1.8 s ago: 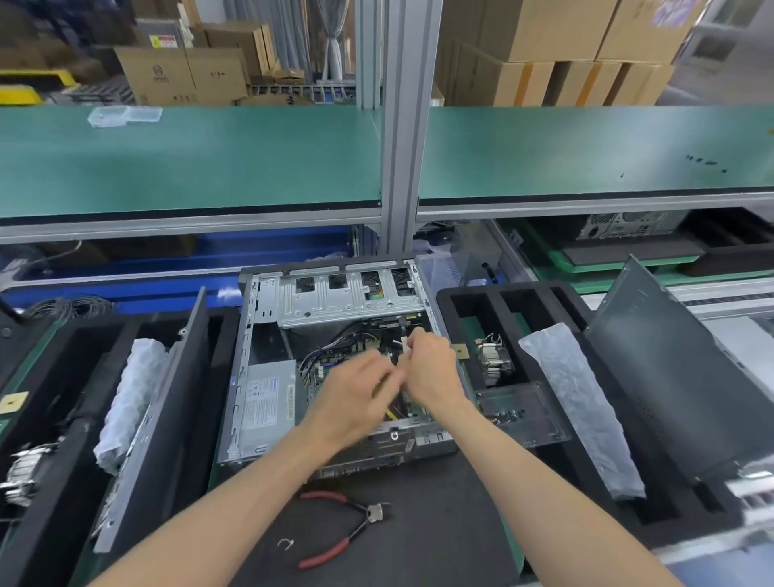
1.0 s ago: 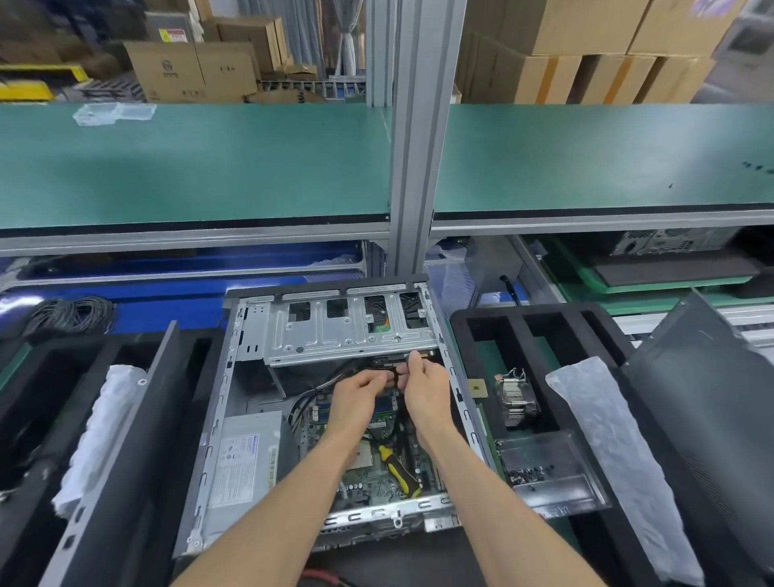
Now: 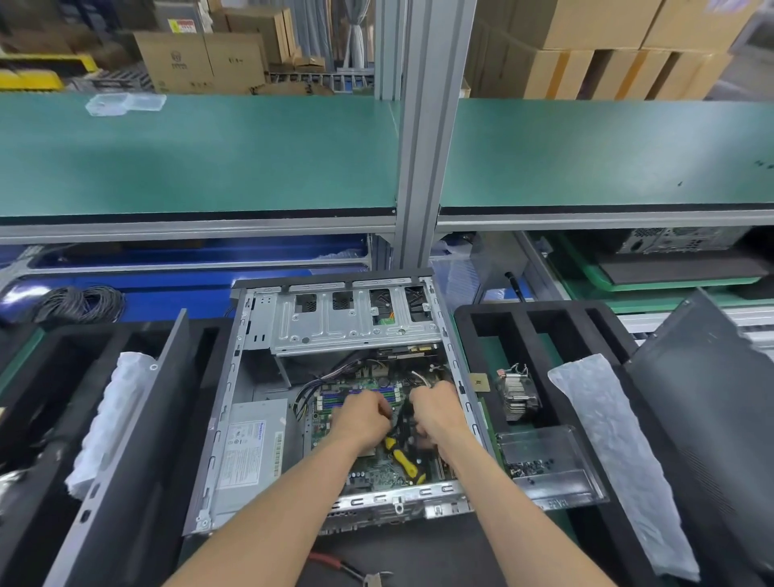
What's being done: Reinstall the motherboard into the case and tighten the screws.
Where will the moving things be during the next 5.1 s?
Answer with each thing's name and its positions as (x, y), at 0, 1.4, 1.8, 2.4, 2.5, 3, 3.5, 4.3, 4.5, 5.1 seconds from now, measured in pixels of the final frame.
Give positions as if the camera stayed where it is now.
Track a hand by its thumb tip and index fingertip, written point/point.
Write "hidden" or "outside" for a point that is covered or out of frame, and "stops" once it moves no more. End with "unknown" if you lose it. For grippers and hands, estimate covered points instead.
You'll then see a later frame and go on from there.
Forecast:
black data cable bundle: (404, 418) (416, 397) (420, 385) (419, 383) (423, 383) (406, 401) (378, 436) (395, 406) (381, 422) (376, 394)
left hand: (384, 419)/(394, 413) (404, 386)/(409, 388) (409, 391)/(410, 389) (407, 395)/(410, 396) (412, 393)/(415, 394) (394, 387)/(398, 387) (348, 425)/(356, 441) (391, 391)/(397, 387) (366, 386)/(376, 373) (357, 420)/(383, 384)
right hand: (419, 401)/(422, 394) (425, 389)/(425, 386) (428, 389)/(435, 383) (427, 391)/(432, 384) (426, 388)/(425, 388) (418, 392)/(412, 391) (393, 436)/(390, 452) (402, 411)/(407, 402) (418, 410)/(420, 401) (390, 367)/(377, 387)

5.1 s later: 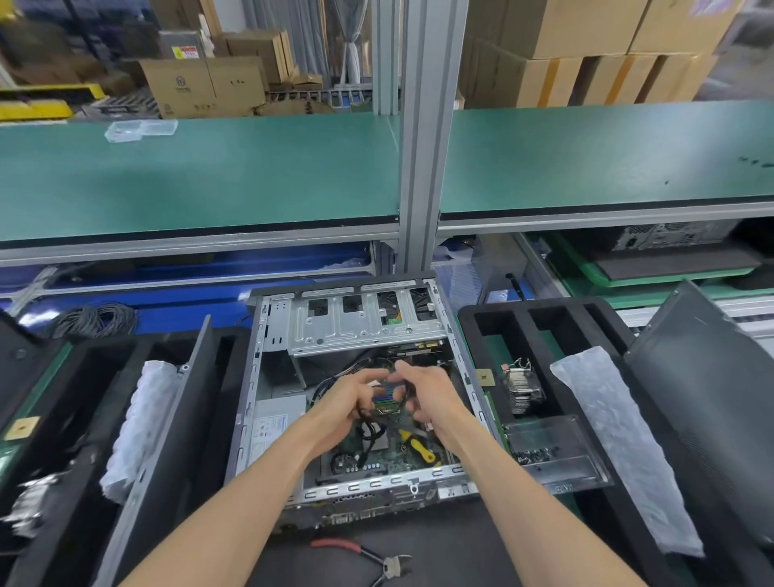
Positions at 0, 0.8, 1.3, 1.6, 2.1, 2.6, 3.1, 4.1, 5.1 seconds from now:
black data cable bundle: (387, 390) (472, 335) (556, 411) (588, 480) (584, 553) (584, 553) hidden hidden hidden
left hand: (371, 411)/(393, 378) (498, 308)/(481, 312) (593, 387)/(595, 397) (631, 477)/(623, 472) (609, 544)/(609, 499) (539, 466)/(564, 474) (361, 401)/(371, 392) (395, 444)/(370, 432) (356, 387)/(355, 373)
right hand: (399, 362)/(388, 381) (492, 329)/(472, 320) (594, 431)/(582, 418) (642, 503)/(643, 510) (712, 569)/(671, 530) (532, 399)/(517, 390) (414, 403)/(403, 394) (416, 418)/(418, 414) (400, 374)/(401, 377)

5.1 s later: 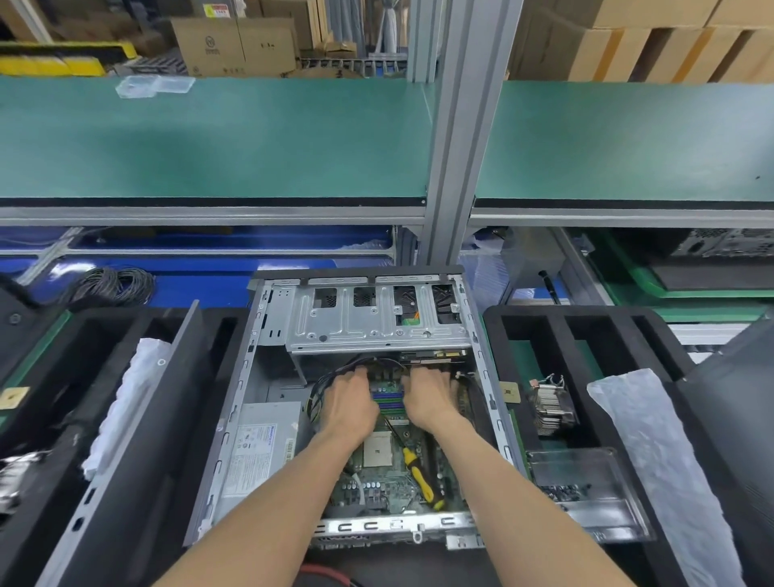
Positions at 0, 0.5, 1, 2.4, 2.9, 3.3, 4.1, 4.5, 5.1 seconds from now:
left hand: (361, 392)/(361, 376) (376, 390)/(366, 389) (375, 393)/(366, 390) (372, 393)/(366, 388) (373, 391)/(365, 383) (355, 407)/(361, 383) (311, 391)/(327, 366) (302, 386)/(331, 371) (299, 384)/(310, 388)
right hand: (411, 381)/(412, 384) (412, 373)/(408, 381) (409, 374)/(403, 374) (393, 370)/(385, 361) (405, 382)/(388, 354) (389, 372)/(381, 360) (383, 390)/(357, 360) (338, 373)/(337, 373) (333, 382)/(329, 385)

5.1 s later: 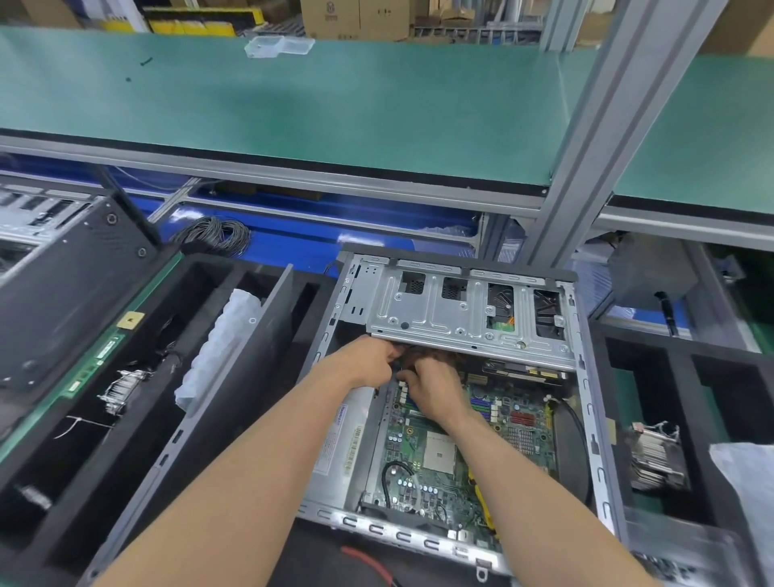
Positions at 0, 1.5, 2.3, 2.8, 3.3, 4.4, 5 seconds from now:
yellow and black screwdriver: (483, 505) (500, 506) (478, 443) (493, 450) stops
yellow and black power wire bundle: (402, 358) (430, 364) stops
left hand: (372, 367)/(382, 374) (426, 394)/(433, 389) (418, 387)/(429, 381) (419, 390)/(429, 384) (413, 394)/(415, 383) (418, 397)/(412, 385) (423, 399)/(414, 387)
right hand: (404, 371)/(400, 373) (467, 476)/(478, 456) (471, 440)/(463, 426) (486, 511)/(477, 506) (487, 507)/(489, 509) (468, 500)/(465, 493) (478, 506)/(481, 505)

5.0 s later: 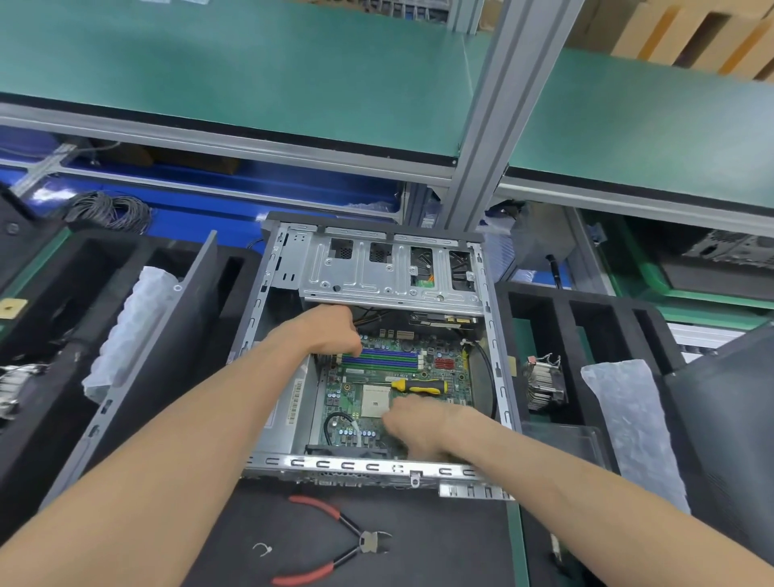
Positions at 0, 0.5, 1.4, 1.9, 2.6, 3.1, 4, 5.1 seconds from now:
yellow and black power wire bundle: (362, 320) (361, 319) (344, 339) stops
left hand: (357, 353)/(348, 346) (347, 345)/(356, 333) (436, 354)/(431, 354) (459, 343)/(451, 344) (449, 340)/(440, 354) (448, 341)/(438, 354) (459, 347)/(436, 355) (447, 351)/(447, 360)
right hand: (410, 437)/(412, 435) (375, 391)/(369, 381) (429, 375)/(434, 364) (432, 371)/(437, 371) (431, 370)/(435, 366) (429, 369)/(438, 364) (436, 369)/(439, 367) (437, 369)/(438, 368)

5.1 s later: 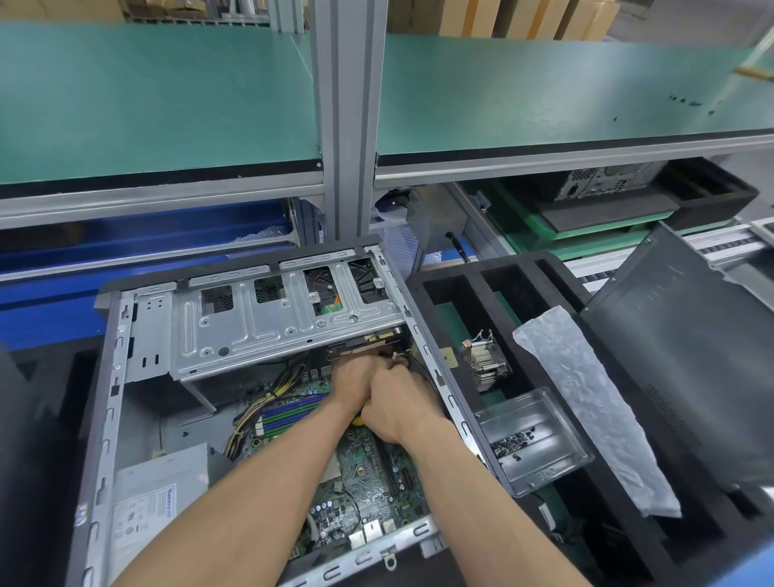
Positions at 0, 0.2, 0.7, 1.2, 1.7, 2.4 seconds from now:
left hand: (384, 369)/(387, 378) (383, 370)/(389, 374) (384, 364)/(386, 379) (381, 364)/(389, 367) (370, 365)/(356, 386) (341, 403)/(354, 395)
right hand: (378, 396)/(379, 394) (378, 396)/(377, 393) (378, 397)/(380, 392) (377, 400)/(379, 395) (364, 421)/(368, 406) (354, 416)/(339, 449)

